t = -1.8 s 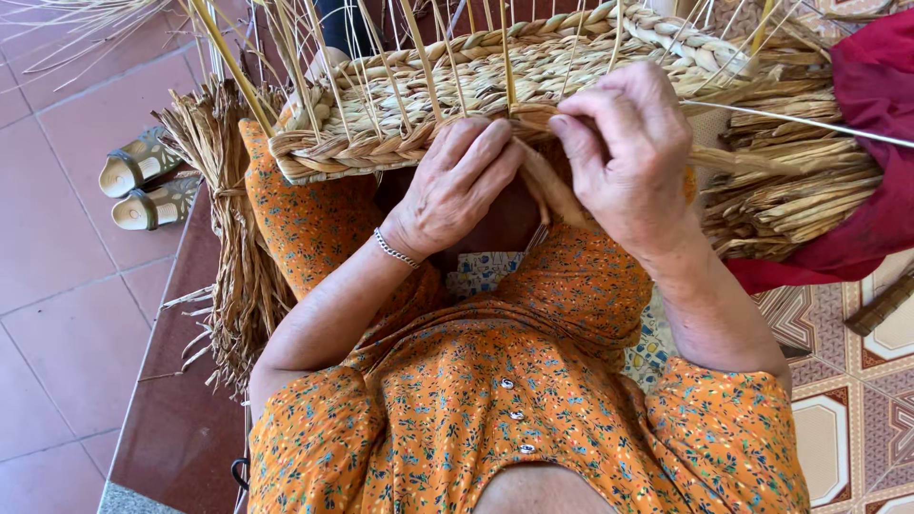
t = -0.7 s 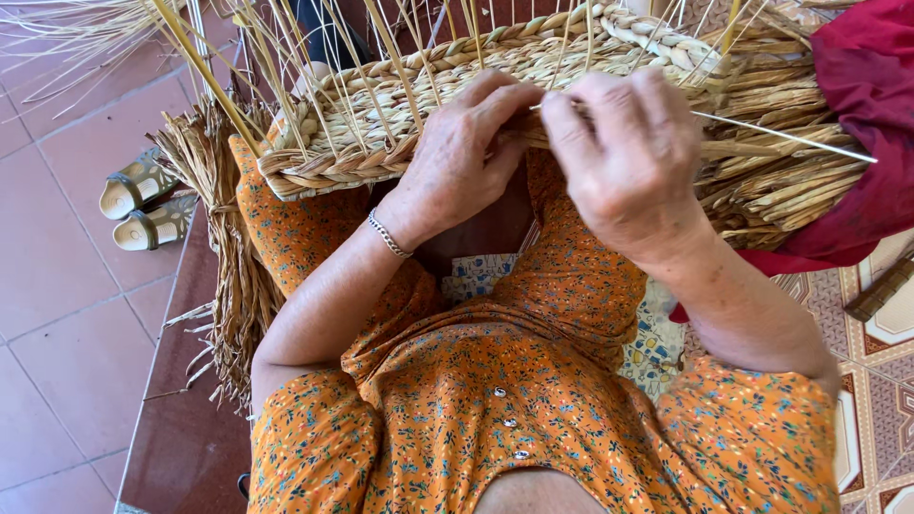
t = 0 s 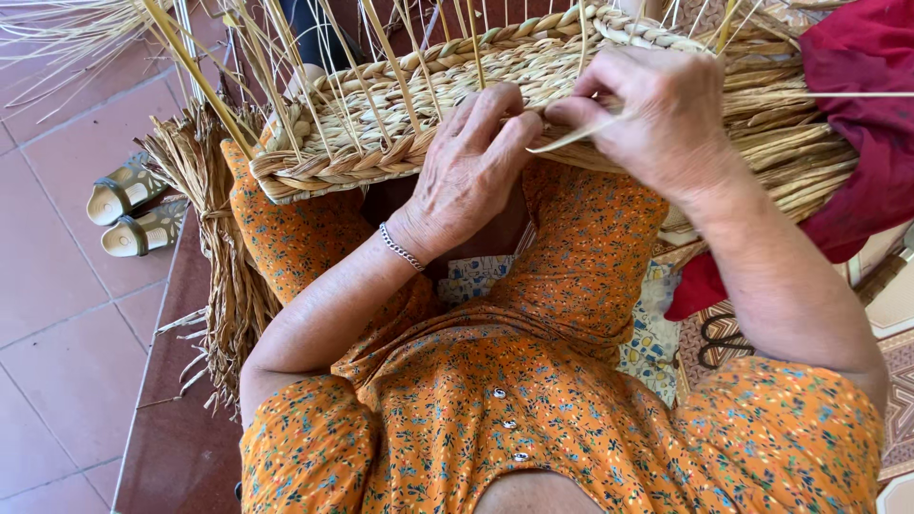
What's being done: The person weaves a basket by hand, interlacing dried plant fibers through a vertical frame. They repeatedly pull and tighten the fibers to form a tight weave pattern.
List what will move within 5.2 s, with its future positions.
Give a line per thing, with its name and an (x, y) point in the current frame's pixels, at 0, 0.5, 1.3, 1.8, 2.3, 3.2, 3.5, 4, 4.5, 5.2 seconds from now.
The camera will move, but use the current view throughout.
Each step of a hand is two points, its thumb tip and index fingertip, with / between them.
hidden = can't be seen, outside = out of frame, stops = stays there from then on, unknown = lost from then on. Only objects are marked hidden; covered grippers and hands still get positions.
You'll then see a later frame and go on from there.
woven basket with upright frame: (478, 97) (479, 105) (486, 107) (473, 105) (487, 102) (480, 82) (490, 74) (474, 81) (463, 76) (474, 79)
bunch of dried weaving strands: (586, 140) (589, 160) (606, 137) (602, 116) (623, 122) (621, 156) (613, 132) (598, 125) (615, 119) (624, 146)
left hand: (519, 137)/(523, 114) (526, 100)/(520, 59) (529, 148)/(565, 93) (569, 166)/(538, 139) (540, 140)/(564, 107) (540, 142)/(547, 127) (556, 128)/(548, 112) (554, 88)/(524, 63) (560, 94)/(539, 74) (533, 178)/(550, 138)
right hand: (550, 106)/(585, 96) (597, 133)/(617, 137) (613, 132)/(637, 120) (616, 98)/(638, 99) (654, 70)/(667, 66) (666, 182)/(673, 171) (605, 146)/(645, 118) (582, 106)/(640, 106) (610, 128)/(642, 112) (565, 154)/(552, 176)

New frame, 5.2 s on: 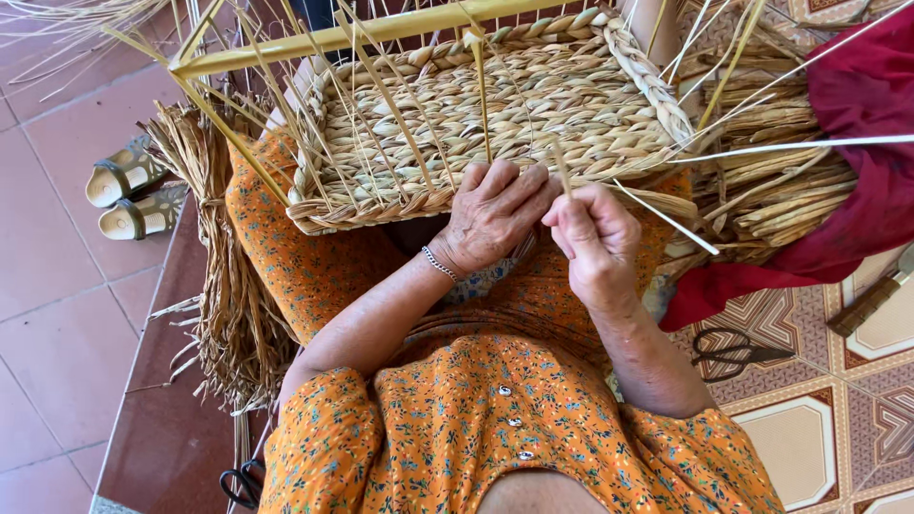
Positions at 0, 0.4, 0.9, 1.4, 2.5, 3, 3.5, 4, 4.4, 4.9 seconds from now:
woven basket with upright frame: (486, 117) (485, 119) (481, 120) (496, 122) (508, 128) (493, 143) (505, 152) (503, 149) (506, 151) (492, 143)
bunch of dried weaving strands: (628, 193) (627, 194) (660, 185) (583, 168) (623, 180) (615, 175) (648, 206) (658, 209) (646, 183) (621, 174)
left hand: (537, 215)/(557, 180) (538, 213)/(557, 172) (553, 177)/(549, 156) (555, 142)/(549, 126) (564, 138)/(555, 103) (554, 135)/(581, 113) (566, 177)/(604, 161) (587, 203)/(605, 170) (568, 202)/(585, 190) (586, 116)/(578, 105)
right hand: (573, 203)/(558, 221) (554, 215)/(547, 236) (568, 84)/(549, 99) (590, 207)/(598, 196) (604, 207)/(644, 187) (586, 204)/(611, 179) (654, 233)/(671, 209) (692, 202)/(702, 195) (614, 169)/(657, 163) (637, 167)/(656, 161)

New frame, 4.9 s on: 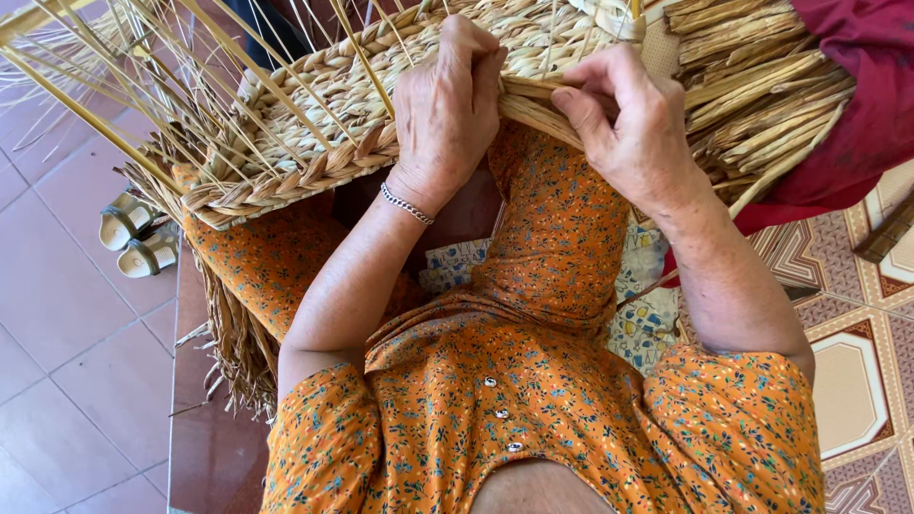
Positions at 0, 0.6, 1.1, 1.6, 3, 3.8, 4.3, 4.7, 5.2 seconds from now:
woven basket with upright frame: (407, 103) (412, 100) (410, 106) (412, 103) (422, 107) (416, 108) (424, 104) (425, 112) (470, 99)
bunch of dried weaving strands: (550, 109) (605, 113) (621, 86) (600, 83) (635, 92) (651, 70) (612, 109) (618, 147) (643, 151)
left hand: (501, 52)/(485, 41) (506, 118)/(538, 66) (546, 103)/(547, 61) (525, 69)/(515, 58) (553, 103)/(572, 55) (569, 109)/(574, 69) (553, 111)/(559, 96) (548, 64)/(546, 54) (556, 65)/(549, 47)
right hand: (562, 96)/(586, 85) (640, 137)/(658, 107) (650, 76)/(664, 65) (576, 79)/(617, 68) (632, 93)/(677, 80) (677, 65)/(670, 61) (580, 70)/(634, 66) (673, 186)/(654, 209) (757, 188)/(756, 187)

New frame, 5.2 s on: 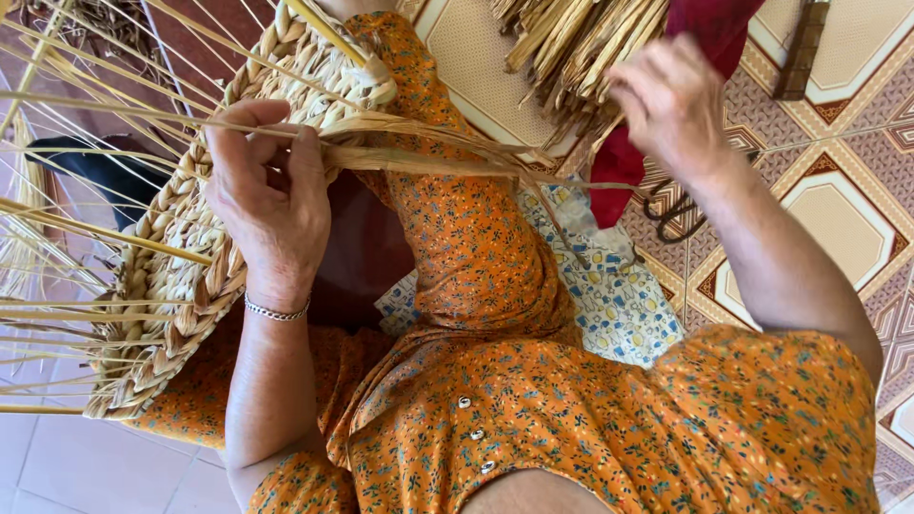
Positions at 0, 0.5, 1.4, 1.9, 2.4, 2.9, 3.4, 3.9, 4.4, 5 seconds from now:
woven basket with upright frame: (236, 200) (223, 213) (226, 193) (249, 181) (240, 193) (238, 194) (226, 193) (236, 194) (229, 194) (214, 200)
bunch of dried weaving strands: (436, 151) (418, 149) (425, 138) (448, 131) (434, 127) (389, 111) (371, 111) (418, 110) (403, 113) (361, 92)
long dried fiber strand: hidden hidden (611, 83) (611, 132) (535, 189) (488, 105) (497, 61) (544, 54) (550, 42) outside
left hand: (304, 125)/(278, 118) (317, 136)/(303, 129) (329, 145)/(317, 141) (339, 131)/(328, 127) (341, 133)/(331, 124) (357, 154)/(347, 150) (347, 156)/(339, 146) (329, 96)/(273, 43) (325, 104)/(311, 65) (376, 139)/(351, 92)
right hand: (612, 101)/(611, 100) (627, 84)/(632, 86) (618, 36)/(618, 47) (592, 150)/(592, 156) (433, 377)/(434, 374) (403, 137)/(408, 122) (339, 115)/(366, 104) (581, 109)/(589, 79) (429, 160)/(428, 114) (398, 31)/(414, 23)

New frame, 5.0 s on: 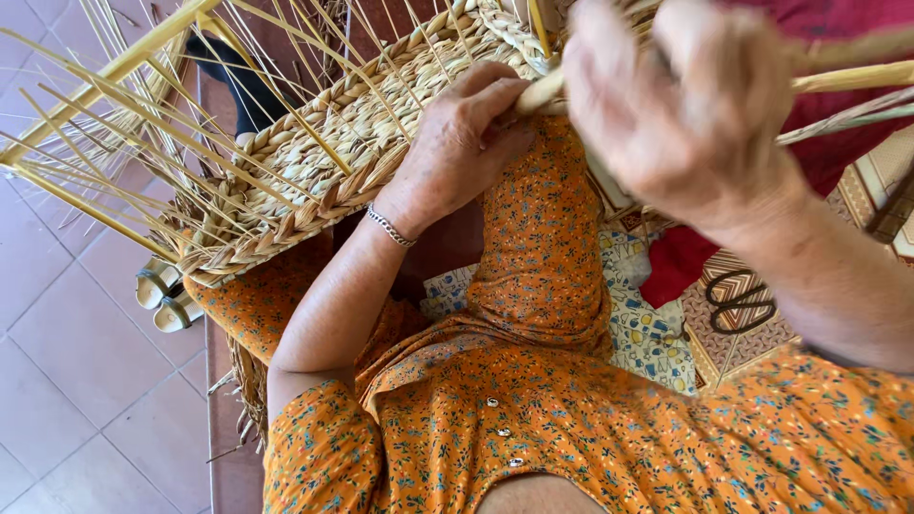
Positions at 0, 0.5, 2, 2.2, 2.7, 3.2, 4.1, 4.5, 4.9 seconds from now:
bunch of dried weaving strands: (550, 91) (605, 127) (573, 97) (554, 92) (579, 86) (602, 82) (567, 74) (597, 88) (599, 69)
long dried fiber strand: (814, 80) (711, 31) (525, 13) (514, 14) (566, 17) outside outside outside outside
left hand: (532, 136)/(532, 88) (515, 111)/(515, 93) (529, 62)/(506, 10) (516, 61)/(498, 25) (532, 74)/(519, 54) (520, 62)/(502, 29) (531, 52)/(502, 18) (526, 34)/(511, 32) (587, 87)/(534, 46)
right hand: (623, 51)/(639, 50) (562, 85)/(590, 56) (639, 17)/outside (612, 37)/(617, 37) (610, 53)/(613, 10) (679, 58)/(686, 65) (600, 24)/(596, 14) (554, 21)/(550, 6) outside

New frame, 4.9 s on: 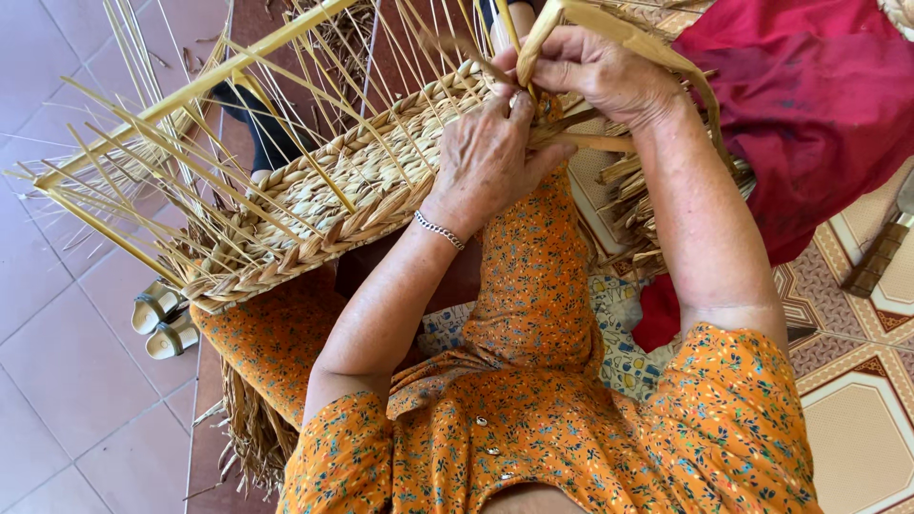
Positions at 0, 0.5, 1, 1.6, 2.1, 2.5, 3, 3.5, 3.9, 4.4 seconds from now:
woven basket with upright frame: (368, 183) (376, 171) (370, 178) (370, 183) (379, 176) (379, 174) (382, 174) (368, 172) (366, 169) (356, 166)
bunch of dried weaving strands: (578, 131) (576, 143) (580, 146) (590, 103) (594, 113) (617, 108) (679, 83) (584, 119) (603, 100) (566, 53)
long dried fiber strand: (614, 29) (630, 98) (636, 114) (629, 112) (390, 34) outside (560, 65) (273, 37) (318, 123) (323, 170)
left hand: (568, 145)/(522, 109) (501, 208)/(514, 173) (478, 208)/(493, 172) (557, 165)/(589, 107) (406, 26)/(417, 14) (521, 133)/(520, 111) (581, 82)/(585, 60) (471, 70)/(489, 70) (441, 86)/(473, 86) (461, 108)/(480, 129)
right hand: (528, 69)/(508, 56) (573, 65)/(561, 57) (598, 64)/(579, 84) (620, 44)/(597, 67) (656, 43)/(636, 60) (785, 48)/(746, 64) outside/(857, 49) unknown

